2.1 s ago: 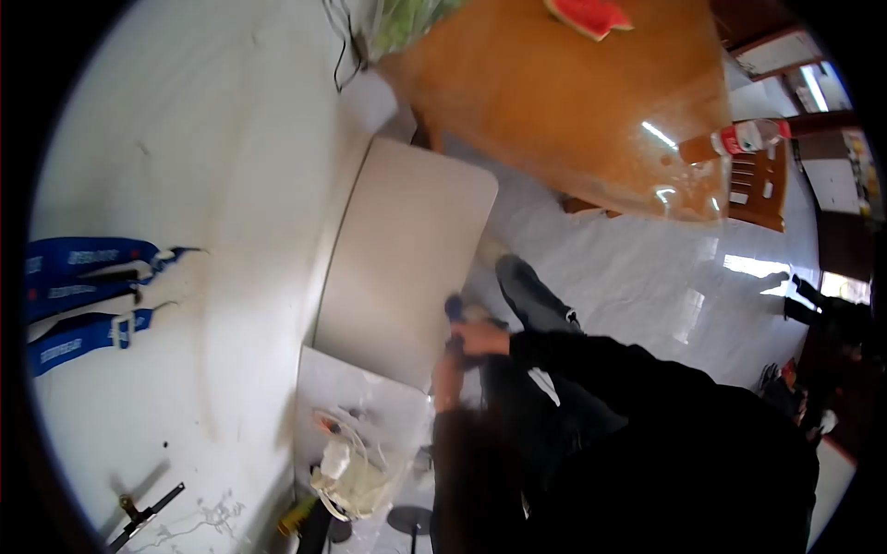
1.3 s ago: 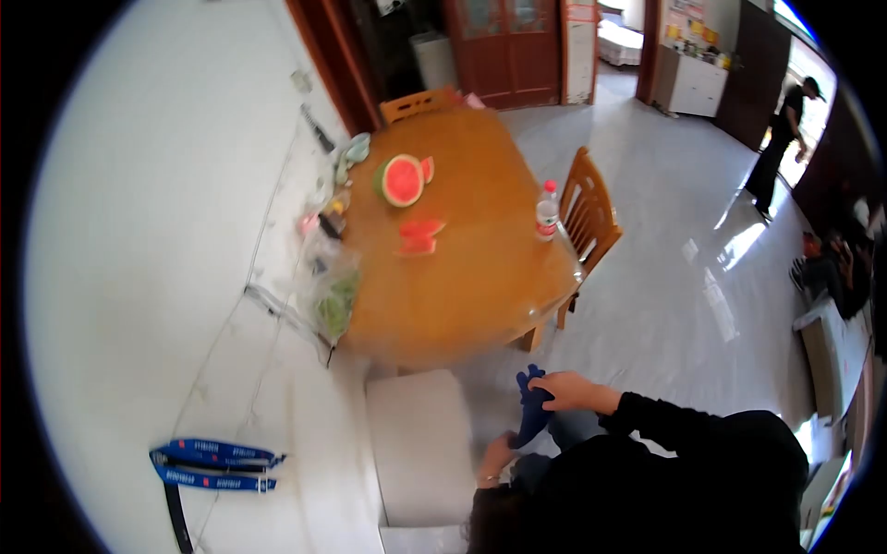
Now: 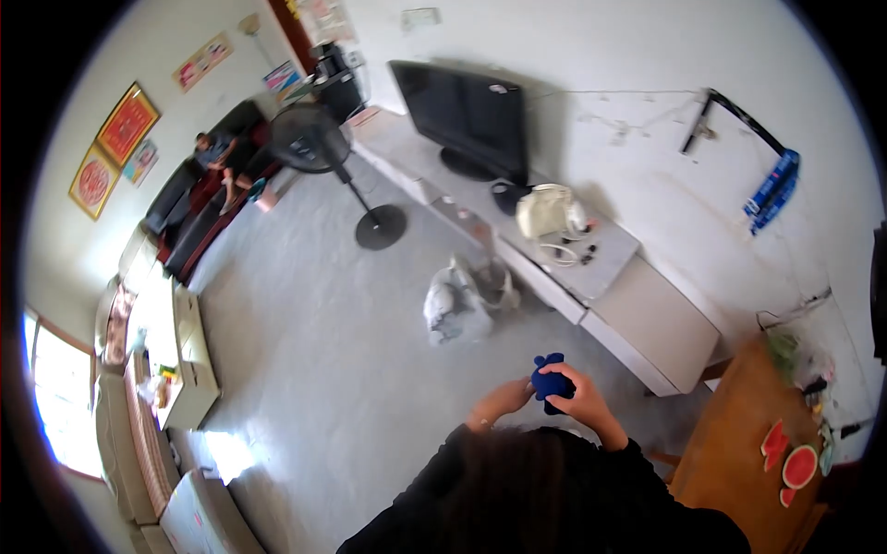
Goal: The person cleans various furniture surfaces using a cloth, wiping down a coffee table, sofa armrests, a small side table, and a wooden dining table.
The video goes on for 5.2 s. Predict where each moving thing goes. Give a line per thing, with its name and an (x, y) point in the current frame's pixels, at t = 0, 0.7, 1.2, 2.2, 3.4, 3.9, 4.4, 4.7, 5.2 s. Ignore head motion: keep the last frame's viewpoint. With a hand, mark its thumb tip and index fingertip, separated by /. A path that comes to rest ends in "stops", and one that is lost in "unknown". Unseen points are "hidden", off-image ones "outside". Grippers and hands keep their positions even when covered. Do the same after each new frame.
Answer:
blue cleaning cloth: (550, 382) (303, 395) (226, 359) (166, 351) (133, 315) (131, 298) (130, 310) (133, 308) (126, 312)
left hand: (534, 387)/(530, 385) (319, 409)/(320, 404) (249, 372)/(256, 369) (159, 368)/(159, 371) (125, 326)/(125, 325) (141, 324)/(143, 330) (131, 316)/(133, 313) (138, 322)/(141, 320) (127, 328)/(130, 331)
right hand: (551, 397)/(546, 373) (284, 396)/(272, 385) (208, 350)/(200, 351) (166, 330)/(168, 327) (138, 292)/(140, 298) (129, 298)/(132, 300) (124, 305)/(128, 309) (122, 302)/(125, 306) (121, 299)/(125, 301)

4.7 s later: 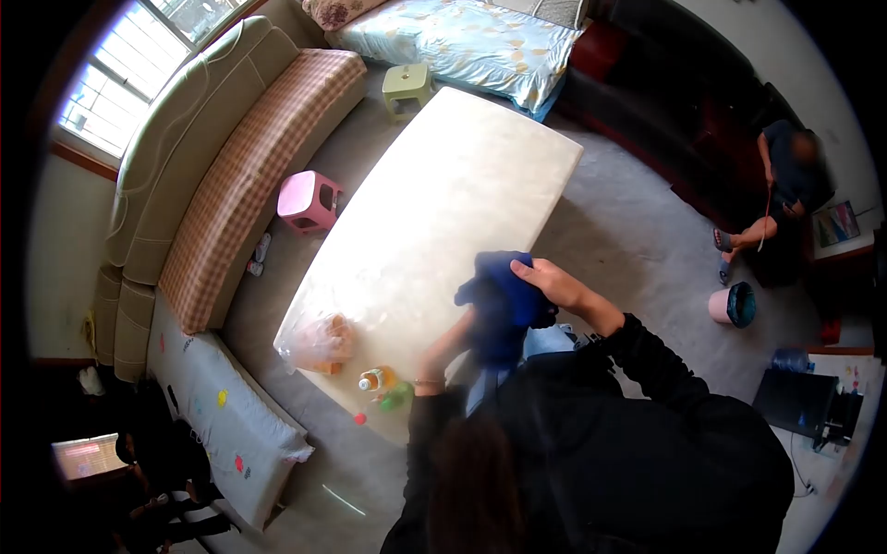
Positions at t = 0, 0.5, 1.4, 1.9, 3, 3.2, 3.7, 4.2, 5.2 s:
blue cleaning cloth: (503, 299) (466, 258) (508, 242) (505, 270) (458, 304) (455, 307) (413, 299) (417, 316) (549, 181)
left hand: (459, 318)/(473, 309) (406, 304)/(408, 314) (454, 304)/(449, 292) (460, 322)/(456, 322) (447, 349)/(451, 354) (435, 359)/(435, 363) (424, 342)/(421, 347) (443, 353)/(449, 362) (544, 206)/(541, 213)
right hand: (511, 265)/(496, 280) (513, 203)/(511, 214) (529, 186)/(525, 203) (534, 216)/(531, 222) (509, 287)/(511, 291) (500, 282)/(501, 288) (398, 326)/(384, 319) (409, 333)/(394, 329) (548, 175)/(547, 161)

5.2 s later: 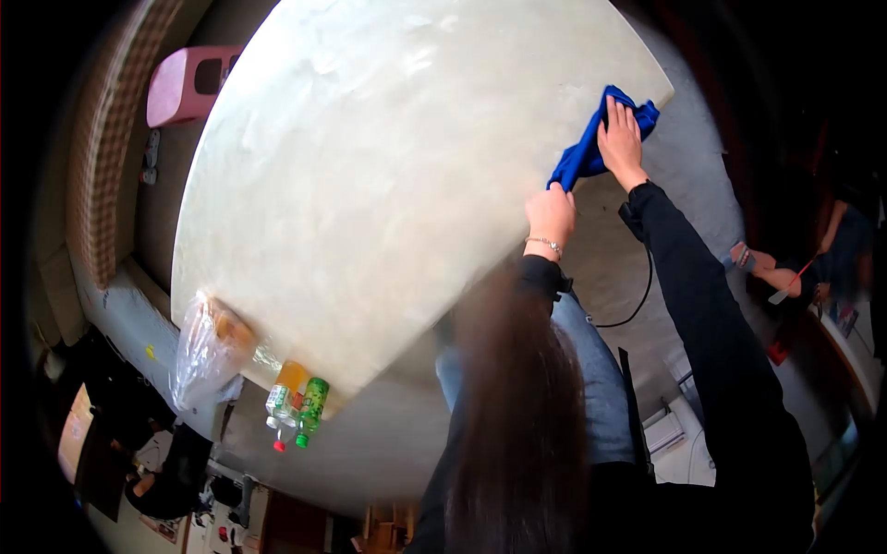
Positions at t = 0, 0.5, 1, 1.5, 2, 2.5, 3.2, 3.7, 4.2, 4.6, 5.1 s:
blue cleaning cloth: (599, 141) (398, 280) (331, 343) (373, 265) (579, 107) (542, 179) (362, 360) (368, 342) (516, 191) (559, 146) (556, 145)
left hand: (569, 192)/(558, 199) (373, 341)/(377, 340) (349, 389)/(327, 389) (381, 301)/(349, 292) (566, 136)/(557, 104) (520, 215)/(510, 194) (365, 378)/(345, 376) (371, 356)/(348, 348) (501, 210)/(483, 185) (530, 163)/(502, 135) (510, 154)/(496, 141)
right hand: (600, 121)/(610, 95) (368, 278)/(362, 253) (317, 357)/(300, 346) (360, 270)/(338, 248) (589, 93)/(603, 68) (540, 173)/(559, 145) (370, 373)/(350, 353) (389, 348)/(367, 325) (538, 209)/(546, 158) (597, 160)/(604, 111) (618, 141)/(599, 112)

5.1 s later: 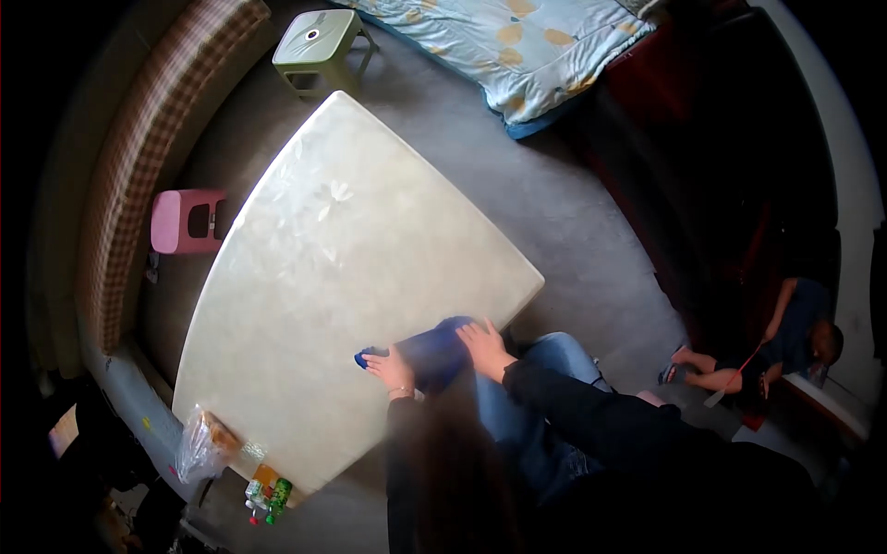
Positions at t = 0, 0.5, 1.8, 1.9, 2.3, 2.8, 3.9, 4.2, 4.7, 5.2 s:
blue cleaning cloth: (427, 355) (447, 333) (453, 255) (452, 251) (373, 178) (317, 114) (371, 235) (333, 217) (239, 240) (315, 147)
left hand: (398, 358)/(390, 346) (422, 341)/(406, 330) (449, 277)/(432, 278) (451, 272)/(430, 277) (391, 189)/(384, 208) (323, 110)/(321, 128) (385, 244)/(396, 262) (342, 202)/(362, 215) (241, 225)/(250, 234) (322, 119)/(330, 133)
right hand: (472, 351)/(458, 328) (492, 314)/(468, 303) (463, 206)/(442, 217) (461, 205)/(440, 218) (367, 143)/(346, 157) (315, 83)/(298, 94) (374, 214)/(337, 233) (314, 203)/(314, 230) (236, 224)/(232, 249) (314, 137)/(311, 164)

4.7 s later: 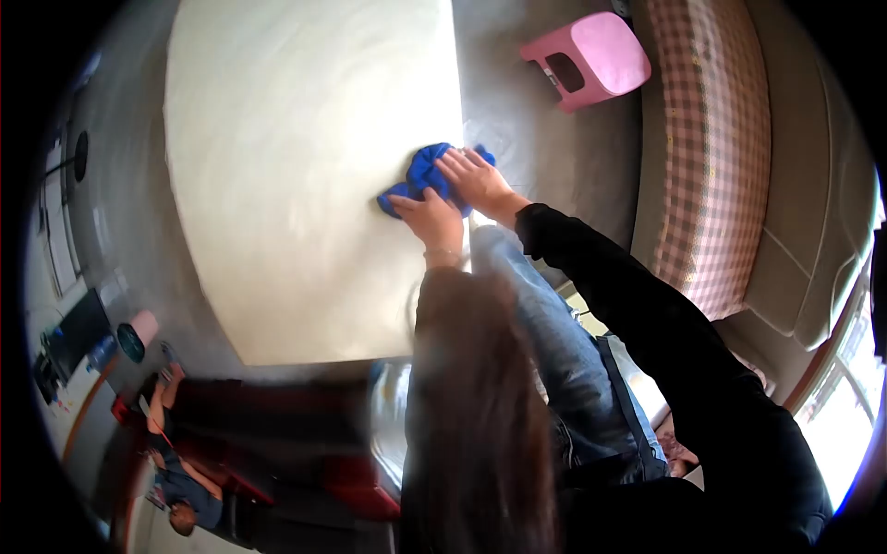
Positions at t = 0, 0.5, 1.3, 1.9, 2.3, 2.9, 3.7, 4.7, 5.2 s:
blue cleaning cloth: (435, 176) (437, 317) (444, 350) (462, 190) (451, 191) (440, 193) outside (370, 40) (404, 185)
left hand: (444, 197)/(426, 195) (449, 345)/(433, 340) (464, 354)/(451, 356) (456, 198)/(411, 196) (454, 198)/(421, 202) (448, 193)/(420, 195) outside (395, 73)/(358, 76) (435, 211)/(418, 234)
right hand: (455, 187)/(436, 159) (449, 318)/(430, 296) (454, 344)/(439, 345) (473, 192)/(447, 180) (460, 200)/(443, 186) (470, 181)/(444, 172) outside (375, 23)/(352, 20) (399, 171)/(375, 175)

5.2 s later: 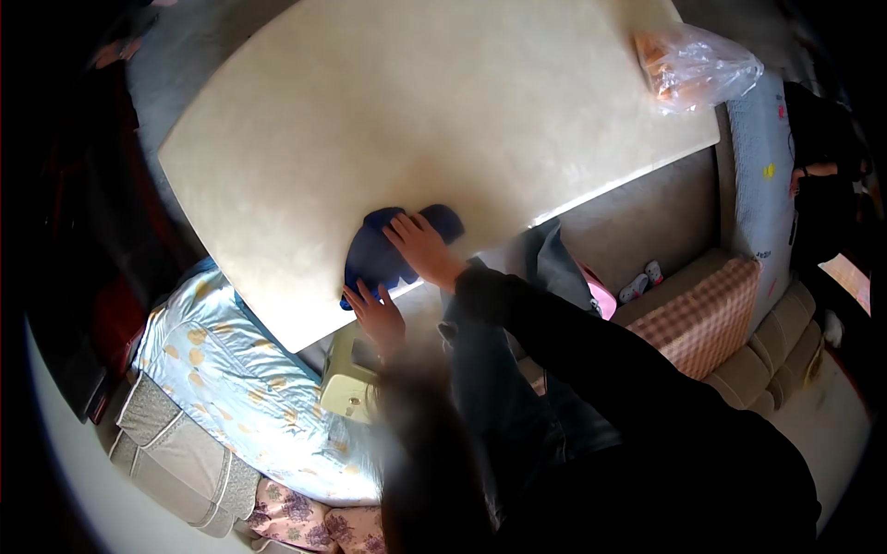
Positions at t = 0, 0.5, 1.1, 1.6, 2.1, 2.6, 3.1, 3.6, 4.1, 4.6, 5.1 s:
blue cleaning cloth: (391, 251) (491, 196) (690, 137) (676, 143) (561, 170) (371, 274) (387, 292) (519, 225) (635, 173) (578, 195) (362, 301)
left hand: (382, 286)/(356, 279) (482, 229)/(461, 210) (681, 157)/(682, 137) (653, 156)/(659, 143) (513, 210)/(520, 188) (374, 339)/(362, 321) (427, 326)/(417, 313) (502, 268)/(504, 255) (623, 208)/(617, 201) (545, 248)/(531, 245) (356, 350)/(352, 353)
right hand: (401, 244)/(389, 224) (519, 192)/(507, 173) (704, 141)/(711, 125) (685, 145)/(696, 131) (580, 151)/(590, 125) (369, 265)/(349, 240) (382, 302)/(355, 294) (537, 224)/(517, 214) (647, 180)/(634, 159) (582, 207)/(586, 171) (374, 314)/(340, 296)

